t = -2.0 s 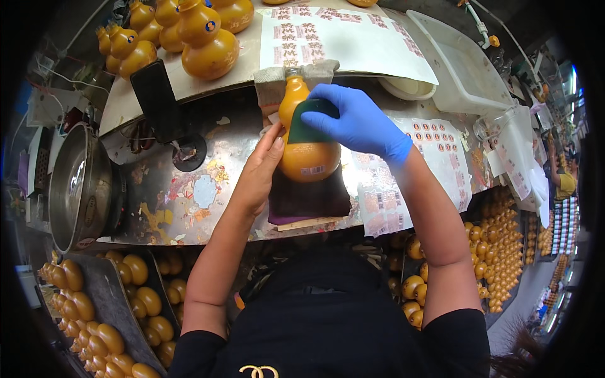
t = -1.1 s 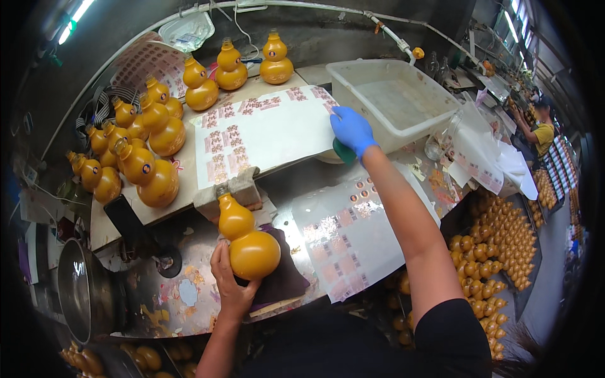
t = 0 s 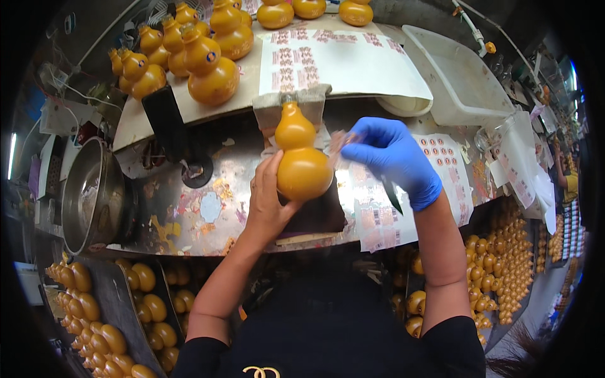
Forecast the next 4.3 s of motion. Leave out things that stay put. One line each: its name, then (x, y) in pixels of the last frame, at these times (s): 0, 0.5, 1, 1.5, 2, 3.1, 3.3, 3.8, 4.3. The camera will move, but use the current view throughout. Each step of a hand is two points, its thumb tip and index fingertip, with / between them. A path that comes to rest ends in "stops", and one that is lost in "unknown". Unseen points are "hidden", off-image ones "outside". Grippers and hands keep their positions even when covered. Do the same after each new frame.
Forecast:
green plastic scraper: (391, 194) (362, 203) (353, 216) (348, 216) (347, 215) (342, 193) (338, 201) (286, 203) (341, 211)
Chinese-character decal: (338, 146) (302, 166) (300, 173) (300, 172) (299, 172) (299, 168) (303, 165) (303, 168) (299, 170)
left hand: (302, 196)/(282, 153) (296, 179)/(280, 148) (297, 186)/(279, 151) (292, 182)/(277, 151) (291, 181)/(279, 152) (283, 173)/(279, 150) (282, 169)/(284, 150) (282, 169)/(289, 152) (297, 175)/(282, 149)
right hand: (345, 151)/(345, 145) (318, 170)/(324, 168) (316, 181)/(317, 157) (314, 177)/(318, 158) (316, 174)/(318, 159) (343, 183)/(353, 182) (332, 196)/(344, 187) (284, 227)/(279, 218) (315, 169)/(319, 164)

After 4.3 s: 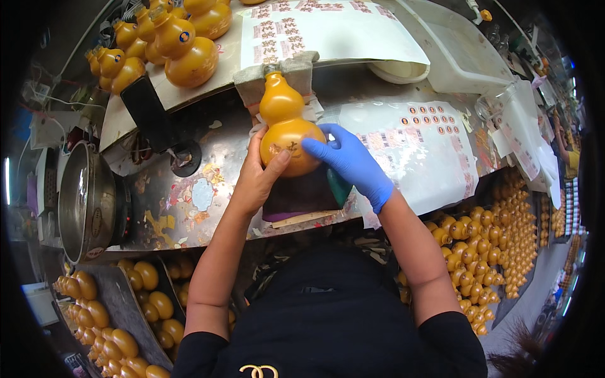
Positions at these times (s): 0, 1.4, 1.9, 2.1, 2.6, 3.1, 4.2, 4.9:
green plastic scraper: (339, 186) (341, 181) (340, 187) (363, 162) (347, 154) (296, 128) (326, 144) (273, 178)
left hand: (287, 152)/(271, 126) (259, 138)/(274, 134) (259, 138)/(268, 131) (284, 142)/(258, 113) (297, 136)/(268, 108) (253, 118)/(269, 114) (259, 147)/(266, 130) (261, 137)/(280, 131)
right hand: (306, 143)/(312, 138) (312, 129)/(306, 132) (324, 125)/(308, 136) (356, 115)/(331, 142) (359, 124)/(344, 138) (298, 129)/(298, 111) (324, 142)/(337, 129) (277, 205)/(266, 186)

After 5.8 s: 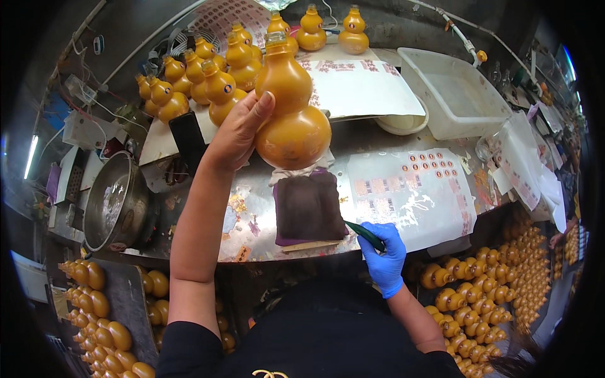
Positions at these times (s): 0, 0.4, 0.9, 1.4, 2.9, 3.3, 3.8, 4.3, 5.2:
yellow gourd-shaped bottle: (290, 121) (296, 126) (309, 185) (305, 182) (305, 179) (306, 178) (305, 179) (305, 182) (296, 181)
green plastic scraper: (366, 235) (369, 236) (348, 209) (313, 176) (347, 188) (305, 216) (315, 217) (381, 143) (438, 176)
Chinese-character decal: (294, 146) (300, 154) (310, 198) (307, 190) stops
left hand: (267, 92)/(289, 91) (275, 101)/(294, 101) (298, 158)/(314, 166) (291, 156)/(310, 162) (277, 180)/(286, 170) (278, 180)/(290, 172) (276, 181)/(288, 173) (310, 219)/(276, 177) (302, 211)/(279, 181)
right hand: (360, 239)/(365, 228) (364, 239)/(369, 228) (351, 215)/(351, 192) (314, 182)/(307, 164) (343, 189)/(354, 180) (316, 232)/(297, 225) (326, 226)/(311, 223) (372, 106)/(365, 124) (418, 160)/(416, 152)

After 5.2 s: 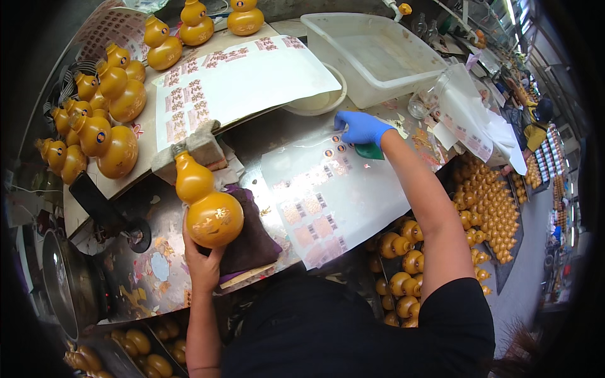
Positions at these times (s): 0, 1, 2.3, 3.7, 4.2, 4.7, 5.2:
green plastic scraper: (370, 149) (260, 193) (257, 210) (257, 212) (257, 206) (255, 207) (262, 207)
small oval blue-and-red logo decal: (337, 137) (194, 186) (199, 181) stops
left hand: (225, 239)/(191, 213) (208, 234)/(185, 199) (190, 182)/(190, 171) (189, 177)/(196, 170) (183, 172)/(195, 167) (186, 171)/(198, 169) (192, 186)/(196, 169)
right hand: (342, 137)/(338, 129) (201, 186)/(209, 179) (202, 174)/(211, 177) (199, 175)/(216, 181) (203, 165)/(216, 181) (201, 166)/(218, 182) (199, 184)/(214, 179)

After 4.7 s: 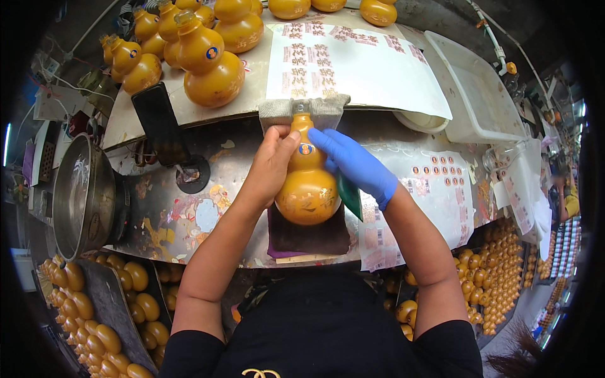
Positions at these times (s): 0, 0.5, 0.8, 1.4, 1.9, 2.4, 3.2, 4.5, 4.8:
green plastic scraper: (350, 195) (357, 198) (356, 193) (341, 128) (334, 141) (338, 141) (326, 141) (311, 113) (314, 166)
left hand: (294, 131)/(300, 133) (299, 149)/(300, 132) (295, 150)/(299, 134) (299, 140)/(305, 133) (294, 138)/(307, 133) (291, 137)/(304, 132) (288, 128)/(301, 138) (297, 162)/(297, 136) (281, 146)/(300, 134)
right hand: (314, 133)/(316, 154) (307, 151)/(312, 149) (342, 132)/(322, 150) (340, 124)/(344, 114) (330, 144)/(345, 122) (334, 146)/(349, 122) (328, 144)/(335, 119) (315, 126)/(308, 106) (327, 178)/(317, 172)

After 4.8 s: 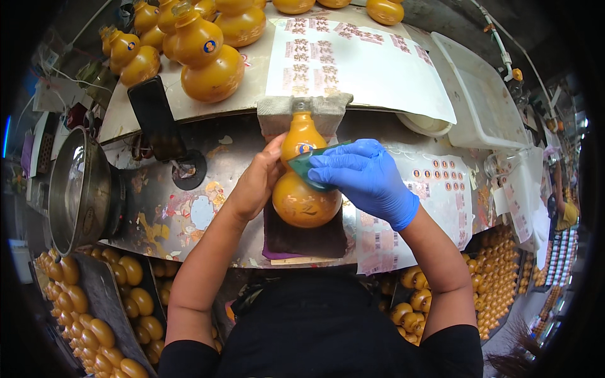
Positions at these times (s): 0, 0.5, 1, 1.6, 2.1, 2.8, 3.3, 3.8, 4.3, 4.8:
yellow gourd-shaped bottle: (306, 186) (304, 182) (303, 184) (305, 180) (316, 200) (76, 183) (127, 95) (110, 103) stops
green plastic scraper: (313, 167) (342, 140) (331, 136) (322, 115) (397, 166) (351, 195) (366, 198) (333, 196) (336, 203) (337, 213)
small oval blue-and-red logo decal: (304, 149) (304, 149) (304, 149) (304, 149) (316, 209) (68, 185) hidden hidden hidden hidden
yellow gourd-shaped bottle: (67, 269) (67, 269) (67, 269) (67, 269) (67, 269) (67, 269) (67, 269) (64, 271) (56, 266) (53, 192)
left hand: (279, 145)/(299, 132) (295, 129)/(307, 135) (298, 132)/(304, 137) (272, 106)/(308, 126) (319, 160)/(309, 152) (33, 166)/(40, 160) (102, 61)/(95, 65) (38, 258)/(34, 260) (41, 265)/(40, 267) (43, 203)/(39, 201)
right hand: (326, 180)/(316, 174) (339, 144)/(345, 121) (327, 143)/(336, 116) (322, 124)/(321, 101) (398, 172)/(401, 156) (354, 201)/(356, 186) (373, 201)/(371, 189) (336, 199)/(338, 185) (347, 205)/(344, 192) (345, 218)/(345, 204)

